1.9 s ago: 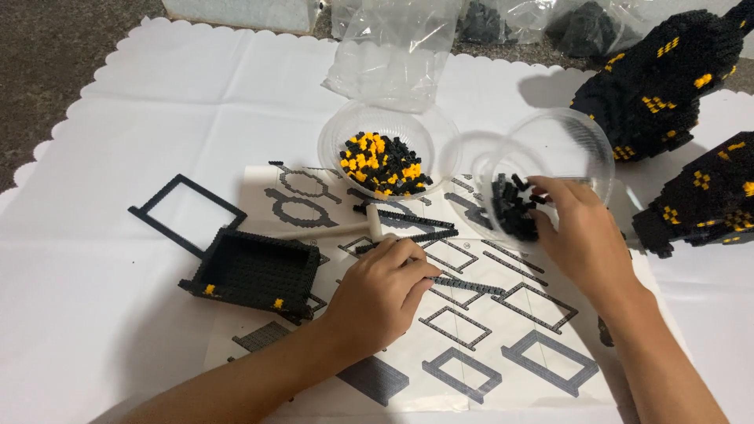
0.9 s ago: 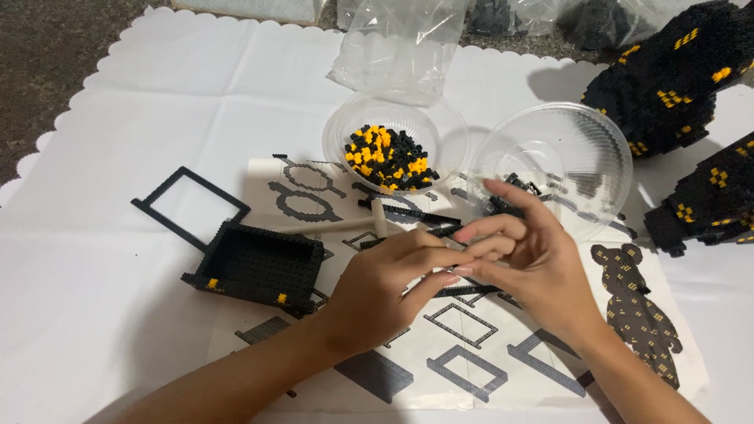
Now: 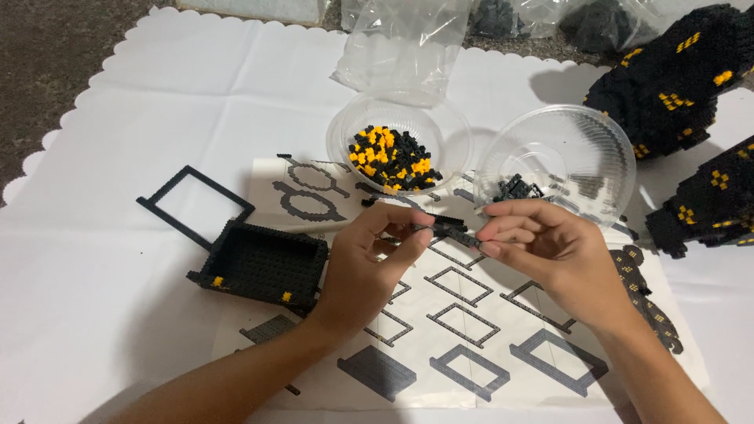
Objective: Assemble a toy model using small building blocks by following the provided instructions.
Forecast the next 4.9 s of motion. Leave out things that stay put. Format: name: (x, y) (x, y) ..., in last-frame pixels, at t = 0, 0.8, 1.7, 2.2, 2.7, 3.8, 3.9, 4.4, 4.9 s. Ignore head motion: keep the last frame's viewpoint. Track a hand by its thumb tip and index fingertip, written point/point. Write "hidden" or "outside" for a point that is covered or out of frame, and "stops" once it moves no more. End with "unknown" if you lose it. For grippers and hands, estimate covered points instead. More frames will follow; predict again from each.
long black block strip: (467, 240) (480, 250) (485, 258) (495, 247) (502, 246) stops
left hand: (426, 234)/(427, 225) (429, 237)/(439, 230) (435, 245)/(448, 234) (432, 235)/(444, 225) (437, 241)/(449, 230) (441, 245)/(453, 232) (444, 248)/(454, 236) (459, 261)/(455, 251) (442, 250)/(456, 236)
right hand: (494, 251)/(484, 213) (495, 246)/(480, 216) (494, 254)/(480, 218) (524, 207)/(497, 207) (477, 257)/(463, 229) (481, 249)/(467, 234) (481, 248)/(468, 234) (476, 255)/(472, 242) (480, 249)/(477, 243)

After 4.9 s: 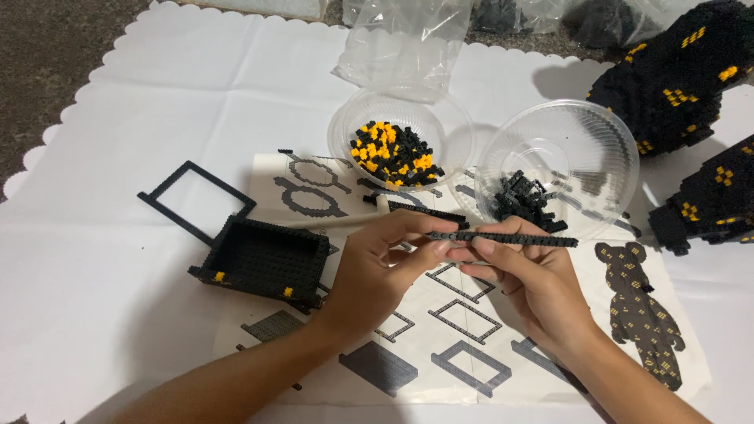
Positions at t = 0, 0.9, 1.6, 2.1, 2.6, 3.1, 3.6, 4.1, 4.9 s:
long black block strip: (503, 238) (506, 239) (510, 241) (505, 230) (468, 276) (470, 277) (476, 276) (479, 275) (467, 296)
small white mallet: (339, 221) (339, 221) (339, 221) (339, 221) (339, 221) (391, 212) (438, 251) (437, 268) (438, 234)
left hand: (442, 246)/(456, 232) (438, 244)/(455, 228) (432, 247)/(456, 231) (439, 243)/(446, 232) (392, 243)/(408, 231) (371, 239)/(381, 213) (425, 251)/(425, 256) (416, 272)/(423, 258) (423, 245)/(425, 231)
right hand: (481, 245)/(478, 239) (482, 246)/(483, 242) (482, 249)/(482, 243) (485, 237)/(475, 225) (450, 284)/(444, 265) (452, 284)/(441, 263) (451, 284)/(452, 246) (452, 275)/(457, 250) (470, 302)/(466, 273)

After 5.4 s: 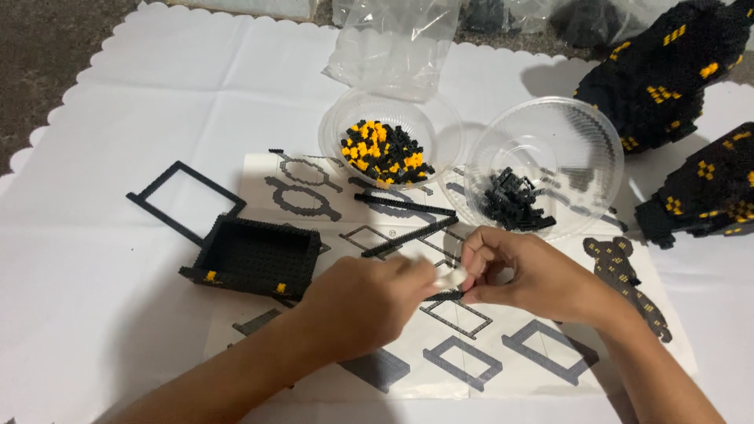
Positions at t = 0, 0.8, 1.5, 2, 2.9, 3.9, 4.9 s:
long black block strip: (459, 296) (462, 292) (460, 288) (461, 289) (478, 245) (437, 269) (433, 276)
small white mallet: (441, 280) (438, 292) (436, 271) (442, 269) (319, 208) stops
left hand: (433, 289)/(412, 283) (427, 290)/(413, 296) (427, 265)/(415, 287) (429, 266)/(430, 276) (434, 255)/(437, 235) (420, 233)/(402, 242) (420, 236)/(403, 239)
right hand: (461, 300)/(465, 277) (460, 297)/(464, 280) (468, 292)/(462, 277) (470, 291)/(465, 280) (481, 255)/(485, 230) (530, 198)/(531, 185) (547, 169)/(549, 167)

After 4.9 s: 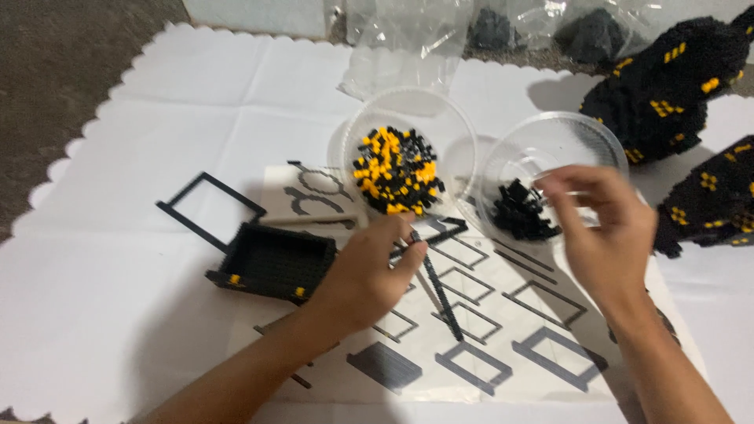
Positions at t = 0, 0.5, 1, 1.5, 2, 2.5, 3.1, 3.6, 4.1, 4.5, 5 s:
long black block strip: (437, 286) (435, 286) (430, 272) (434, 273) (421, 292) (434, 292) (445, 285) (437, 278) (440, 290) (443, 298) (446, 305)
clear bowl of yellow and black blocks: (408, 153) (403, 155) (392, 158) (417, 154) stops
tiny black block: hidden hidden hidden (486, 230) (481, 226) (468, 235) (470, 235) (471, 233) (471, 245) (465, 250) (459, 257)
left hand: (424, 247)/(408, 250) (419, 245)/(407, 246) (417, 233)/(408, 236) (418, 234)/(419, 239) (435, 242)/(440, 227) (444, 254)/(457, 215) (451, 265)/(462, 215) (434, 243)/(438, 218) (443, 245)/(449, 226) (447, 250)/(454, 231) (450, 253)/(455, 237)
right hand: (548, 182)/(550, 180) (448, 150)/(435, 142) (444, 153)/(434, 148) (496, 233)/(491, 213) (491, 237)/(488, 218) (475, 247)/(472, 228) (479, 246)/(473, 226) (480, 246)/(477, 226) (481, 252)/(474, 235) (472, 254)/(470, 240) (466, 259)/(471, 246)

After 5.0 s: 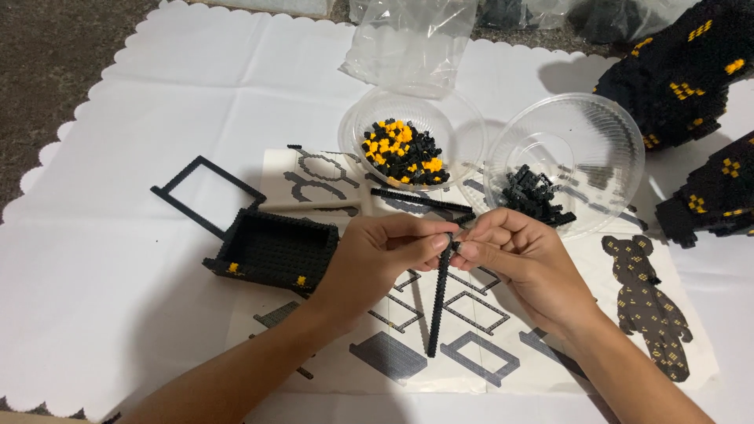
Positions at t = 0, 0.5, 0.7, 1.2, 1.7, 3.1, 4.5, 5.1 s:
long black block strip: (439, 296) (441, 296) (442, 296) (442, 298) (445, 297) (463, 286) stops
small white mallet: (330, 205) (330, 205) (330, 205) (330, 205) (330, 205) hidden (453, 271) (452, 274)
left hand: (445, 242)/(450, 225) (445, 239)/(451, 224) (443, 240)/(449, 225) (446, 238)/(451, 225) (447, 237)/(451, 224) (355, 214)/(367, 189) (448, 277)/(424, 283) (447, 277)/(424, 284)
right hand: (462, 248)/(467, 235) (460, 247)/(464, 237) (461, 247)/(465, 237) (462, 247)/(465, 234) (463, 246)/(463, 232) (469, 294)/(445, 248) (460, 285)/(451, 253) (462, 284)/(451, 251)

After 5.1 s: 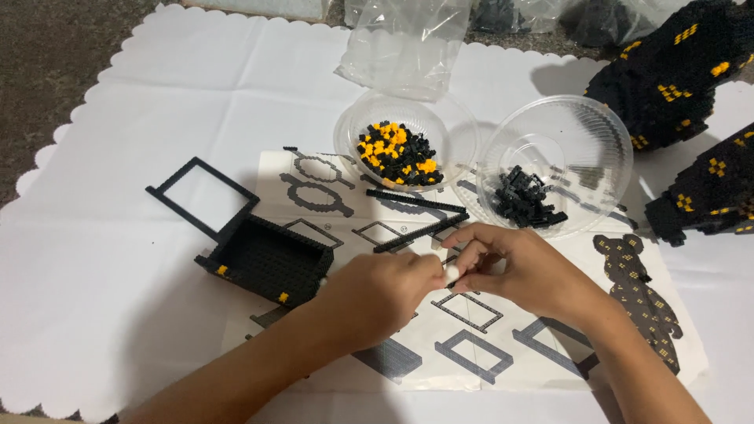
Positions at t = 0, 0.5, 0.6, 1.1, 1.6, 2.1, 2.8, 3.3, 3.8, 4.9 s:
long black block strip: (456, 285) (457, 285) (456, 286) (479, 294) stops
small white mallet: (443, 276) (350, 237) (344, 233) (312, 226) (290, 214) stops
left hand: (439, 278)/(417, 286) (372, 239)/(375, 228) (362, 243)/(365, 224) (351, 243)/(363, 214) (372, 220)/(381, 187) (379, 223)/(388, 189) (398, 225)/(398, 185) (401, 234)/(405, 197) (406, 238)/(410, 205) (440, 256)/(450, 224)
right hand: (455, 286)/(444, 253) (460, 290)/(447, 257) (462, 291)/(448, 254) (463, 286)/(444, 248) (471, 237)/(466, 223) (559, 162)/(546, 167) (523, 234)/(513, 210) (522, 216)/(509, 201) (532, 208)/(513, 191) (505, 229)/(496, 195)

